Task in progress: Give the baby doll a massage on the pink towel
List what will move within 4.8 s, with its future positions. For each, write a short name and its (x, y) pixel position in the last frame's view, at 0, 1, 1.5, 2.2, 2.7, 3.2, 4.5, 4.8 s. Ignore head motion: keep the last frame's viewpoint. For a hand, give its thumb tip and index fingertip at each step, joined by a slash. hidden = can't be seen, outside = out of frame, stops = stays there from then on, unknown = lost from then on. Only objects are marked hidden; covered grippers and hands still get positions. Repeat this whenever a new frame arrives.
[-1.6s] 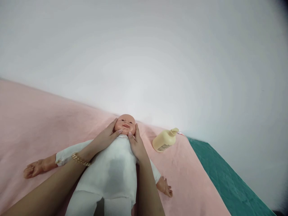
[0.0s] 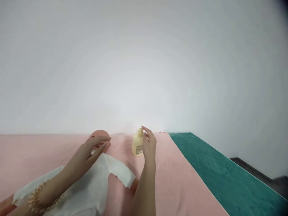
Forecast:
left hand: (107, 142)/(109, 141) (135, 128)/(135, 137) (65, 170)/(89, 147) (72, 179)/(75, 148) (26, 159)/(40, 168) outside/(78, 198) (76, 164)/(87, 156) (72, 157)/(83, 155)
right hand: (146, 133)/(142, 127) (143, 134)/(139, 128) (67, 143)/(71, 131) (75, 158)/(79, 147) outside/(30, 193) (72, 184)/(71, 163) outside/(13, 213) outside/(27, 201)

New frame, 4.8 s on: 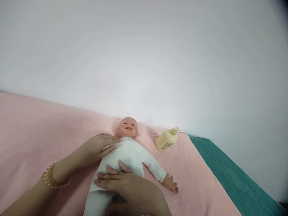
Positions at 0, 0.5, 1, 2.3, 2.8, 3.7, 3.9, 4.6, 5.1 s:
left hand: (116, 143)/(121, 142) (123, 169)/(133, 167) unknown
right hand: outside/(89, 179) (115, 178)/(112, 152) (130, 160)/(123, 147) (116, 179)/(114, 152) (131, 158)/(127, 144) (118, 207)/(107, 170) (117, 197)/(109, 166) (123, 182)/(118, 155) (123, 181)/(118, 155)

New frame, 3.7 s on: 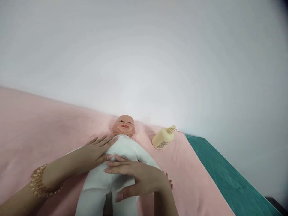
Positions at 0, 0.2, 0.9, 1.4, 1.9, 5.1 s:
baby doll in white outfit: (115, 162) (115, 162) (115, 162) (115, 162) (115, 162) (120, 180)
left hand: (111, 155)/(117, 141) (110, 153)/(117, 141) (109, 152)/(115, 139) (111, 153)/(117, 139) (112, 153)/(117, 139) (60, 143)/(59, 140)
right hand: (112, 207)/(101, 169) (111, 196)/(103, 165) (118, 181)/(114, 154) (118, 179)/(113, 153) (119, 177)/(116, 152) (174, 169)/(170, 153)

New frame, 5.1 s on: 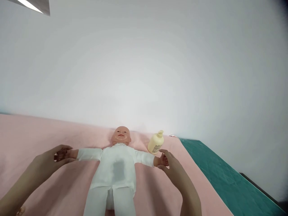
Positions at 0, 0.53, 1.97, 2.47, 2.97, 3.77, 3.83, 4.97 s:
left hand: (71, 152)/(69, 151) (96, 162)/(95, 154) (70, 155)/(72, 149) unknown
right hand: (162, 165)/(158, 153) (150, 163)/(146, 150) (166, 169)/(159, 158) (166, 178)/(161, 172) (162, 168)/(159, 163) (119, 181)/(115, 170) (119, 181)/(115, 170) (163, 170)/(162, 165)

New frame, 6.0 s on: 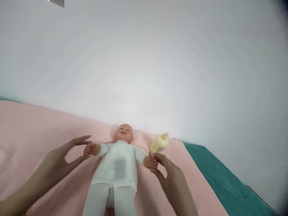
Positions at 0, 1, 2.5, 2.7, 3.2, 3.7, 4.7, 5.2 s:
left hand: (88, 150)/(88, 138) (105, 171)/(111, 166) unknown
right hand: (154, 168)/(149, 159) (127, 175)/(122, 167) (165, 174)/(162, 171) (165, 171)/(161, 169) (137, 172)/(131, 163) (127, 175)/(119, 169) (161, 168)/(158, 157) (162, 180)/(159, 168)

